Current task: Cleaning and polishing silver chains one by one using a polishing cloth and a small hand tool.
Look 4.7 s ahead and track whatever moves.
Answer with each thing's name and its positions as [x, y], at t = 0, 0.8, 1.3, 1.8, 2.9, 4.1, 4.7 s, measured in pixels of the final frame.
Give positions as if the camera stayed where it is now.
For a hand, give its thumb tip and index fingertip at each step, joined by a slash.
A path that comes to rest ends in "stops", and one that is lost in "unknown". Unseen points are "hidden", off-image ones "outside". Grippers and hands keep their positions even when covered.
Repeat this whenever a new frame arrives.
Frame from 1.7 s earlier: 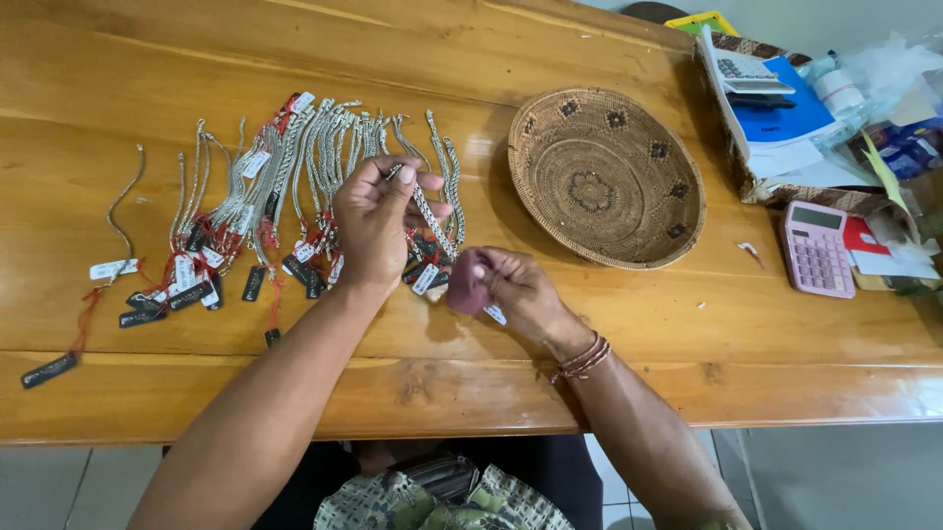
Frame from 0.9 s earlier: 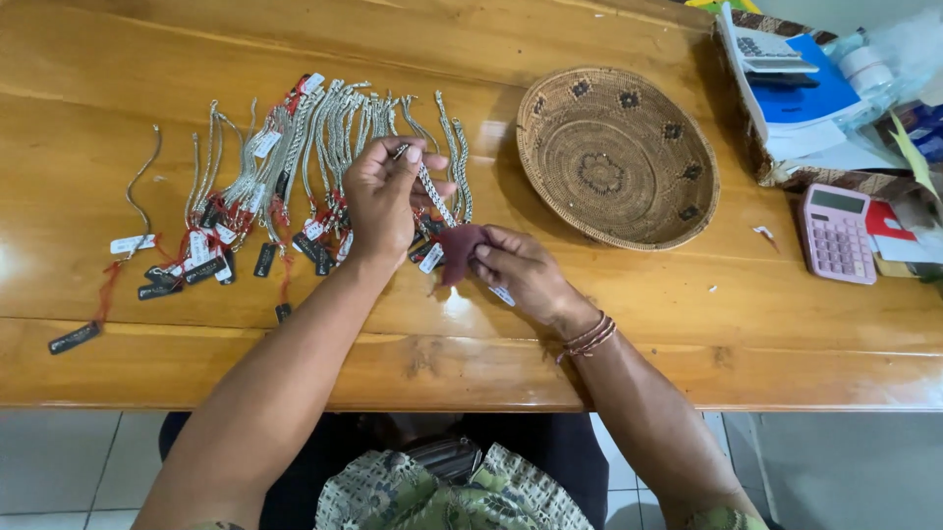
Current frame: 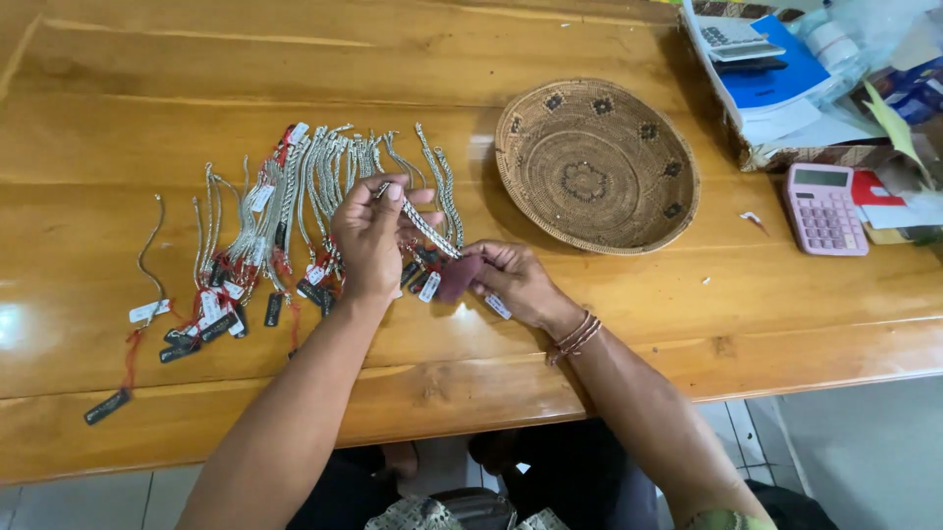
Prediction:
silver chain bracelet with tag: [432, 234] [452, 227] [459, 224] [476, 263] [477, 275] [442, 224] [430, 218]
maroon polishing cloth: [458, 277] [459, 269] [454, 256] [458, 232] [482, 229] [451, 274] [448, 271]
left hand: [395, 190]/[406, 180] [436, 176]/[451, 171] [449, 185]/[469, 190] [460, 189]/[482, 195] [467, 206]/[469, 227] [408, 170]/[425, 195] [383, 161]/[405, 181]
right hand: [465, 269]/[458, 265] [461, 251]/[451, 262] [465, 243]/[453, 254] [470, 218]/[457, 233] [492, 215]/[484, 246] [456, 262]/[443, 263] [457, 268]/[448, 274]

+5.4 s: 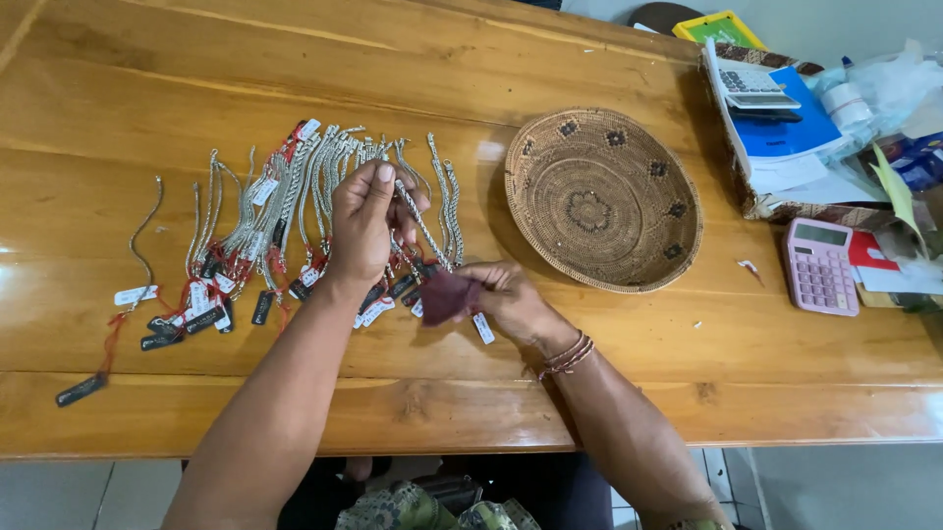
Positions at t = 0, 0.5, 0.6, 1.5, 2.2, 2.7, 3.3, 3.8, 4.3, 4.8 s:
silver chain bracelet with tag: [427, 236] [420, 226] [425, 226] [459, 294] [459, 286] [459, 291] [461, 246] [470, 287] [481, 363] hidden
maroon polishing cloth: [446, 296] [478, 258] [487, 256] [474, 262] [472, 249] [472, 261] [462, 278] [475, 256] [494, 326] [503, 340]
left hand: [388, 168]/[412, 185] [408, 179]/[427, 202] [417, 184]/[434, 209] [476, 223]/[478, 239] [467, 218]/[453, 244] [467, 223]/[456, 258] [448, 206]/[445, 246] [472, 217]/[455, 262] [517, 267]/[497, 311] [517, 315]/[486, 353]
right hand: [459, 294]/[447, 285] [455, 275]/[453, 261] [484, 260]/[469, 258] [475, 255]/[469, 277] [476, 266]/[462, 266] [473, 257]/[473, 272] [468, 261]/[461, 286] [490, 264]/[466, 273] [504, 319]/[483, 345] [519, 339]/[484, 353]

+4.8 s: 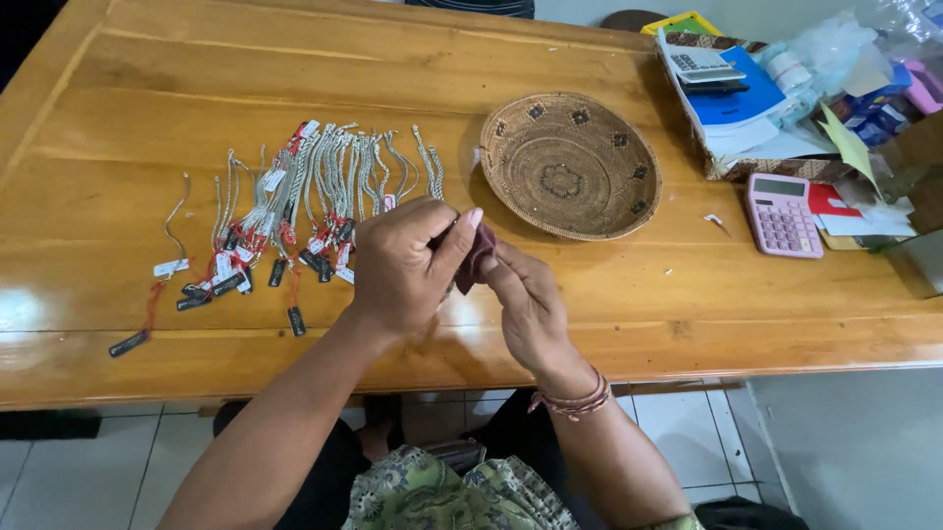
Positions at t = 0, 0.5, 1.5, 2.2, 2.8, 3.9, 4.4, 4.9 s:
silver chain bracelet with tag: hidden hidden [476, 276] [476, 298] [481, 284] [463, 292] [463, 285] [455, 310]
maroon polishing cloth: [476, 258] [481, 284] [471, 311] [487, 294] [482, 325] [454, 334] [456, 320] [470, 279]
left hand: [475, 210]/[456, 251] [494, 220]/[477, 258] [480, 201]/[475, 244] [495, 232]/[484, 268] [482, 218]/[489, 253] [473, 215]/[481, 253] [468, 218]/[474, 250] [481, 238]/[481, 271]
right hand: [489, 255]/[462, 270] [482, 267]/[461, 293] [483, 311]/[462, 336] [503, 309]/[475, 290] [491, 318]/[473, 342] [466, 327]/[451, 351] [465, 312]/[447, 342] [464, 285]/[442, 305]

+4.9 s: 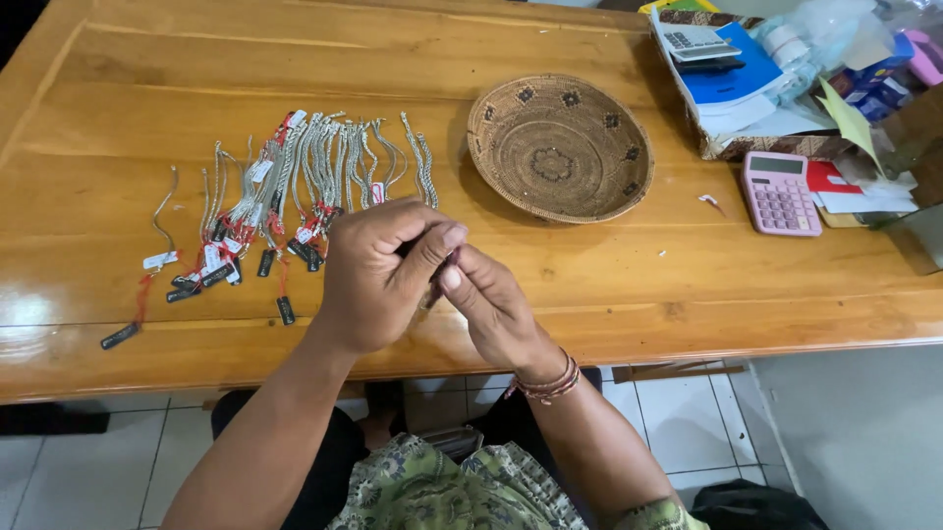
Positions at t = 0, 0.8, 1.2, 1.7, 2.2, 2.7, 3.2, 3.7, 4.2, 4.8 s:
silver chain bracelet with tag: [432, 293] [435, 271] [436, 262] [426, 237] [454, 273] [436, 324] [441, 339] [445, 354] [450, 368] [445, 313]
maroon polishing cloth: [449, 262] [452, 299] [453, 313] [485, 266] [476, 250] [464, 270] [453, 270] [466, 281] [467, 277] [465, 271]
left hand: [453, 218]/[455, 252] [456, 215]/[447, 249] [406, 179]/[421, 207] [408, 211]/[450, 222] [459, 279]/[459, 258] [444, 274]/[455, 279] [448, 278]/[453, 307] [458, 285]/[463, 315] [464, 294]/[466, 310] [457, 297]/[461, 313]
right hand: [443, 268]/[422, 290] [457, 255]/[436, 254] [455, 318]/[444, 334] [494, 264]/[483, 287] [457, 254]/[473, 281] [474, 280]/[458, 272] [458, 276]/[454, 270] [474, 264]/[464, 287] [478, 284]/[470, 291] [460, 283]/[460, 296]

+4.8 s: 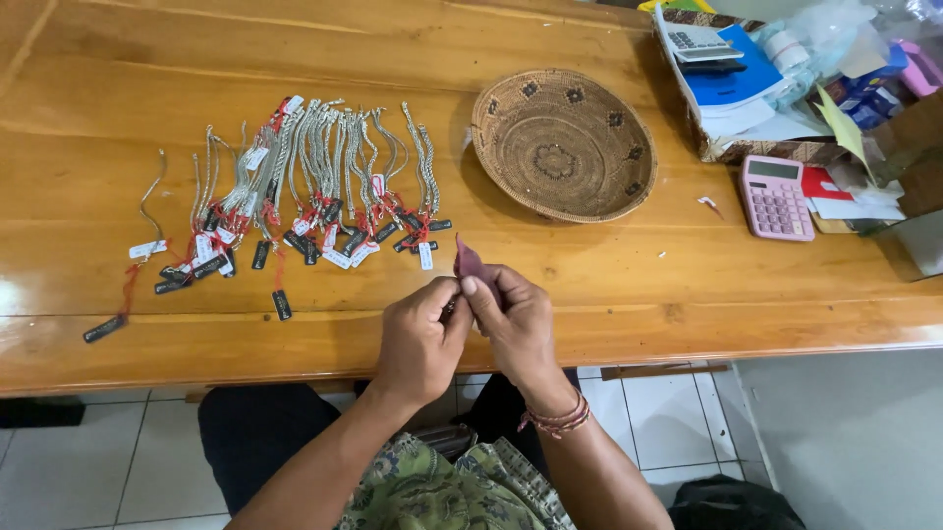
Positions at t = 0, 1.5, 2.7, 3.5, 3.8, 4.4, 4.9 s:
silver chain bracelet with tag: [449, 309] [472, 292] [472, 297] hidden hidden [474, 298] [474, 295]
maroon polishing cloth: [470, 266] [487, 269] [465, 277] [478, 277] [474, 276] [478, 282] [470, 297]
left hand: [463, 294]/[466, 310] [465, 293]/[481, 321] [466, 301]/[470, 325] [466, 295]/[464, 323] [464, 293]/[463, 321] [468, 296]/[478, 307] [477, 311]/[475, 323]
right hand: [464, 279]/[464, 293] [486, 281]/[491, 296] [492, 269]/[472, 284] [480, 287]/[474, 304] [479, 285]/[473, 306] [485, 286]/[482, 295] [475, 304]/[474, 288]

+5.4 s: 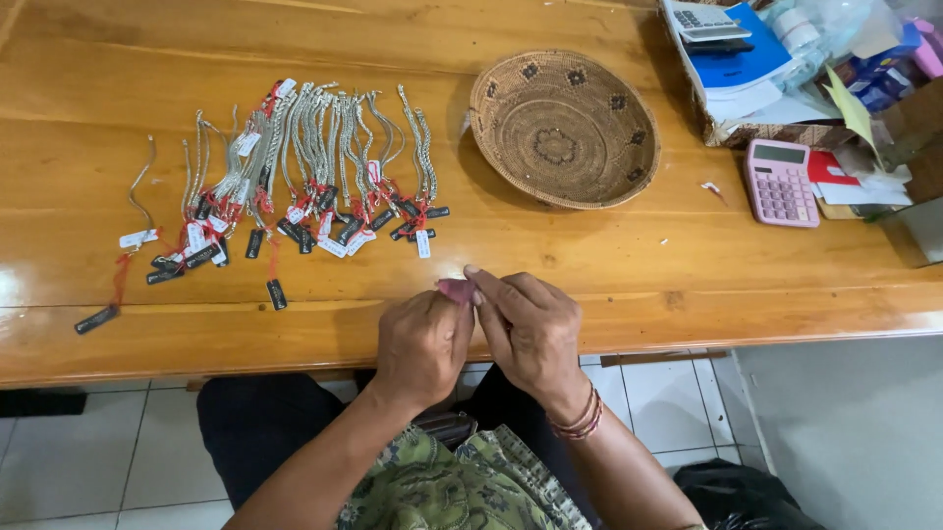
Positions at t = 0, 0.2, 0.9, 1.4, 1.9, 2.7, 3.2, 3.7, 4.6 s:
silver chain bracelet with tag: [471, 282] [470, 281] [454, 273] [437, 286] [440, 269] [447, 311] [432, 271] [457, 271] hidden
maroon polishing cloth: [457, 290] [489, 264] [476, 243] [444, 291] [470, 266] [480, 259] [472, 266] [483, 270] [479, 299]
left hand: [467, 302]/[462, 323] [466, 287]/[471, 290] [453, 276]/[479, 288] [429, 255]/[458, 249] [432, 223]/[454, 215] [447, 249]/[464, 256] [456, 260]/[456, 267] [458, 274]/[474, 296] [478, 308]/[470, 331]
right hand: [478, 292]/[472, 279] [507, 274]/[500, 258] [488, 251]/[485, 238] [452, 293]/[441, 286] [488, 270]/[476, 258] [492, 251]/[486, 255] [486, 257]/[478, 263] [491, 264]/[486, 278] [485, 274]/[476, 295]

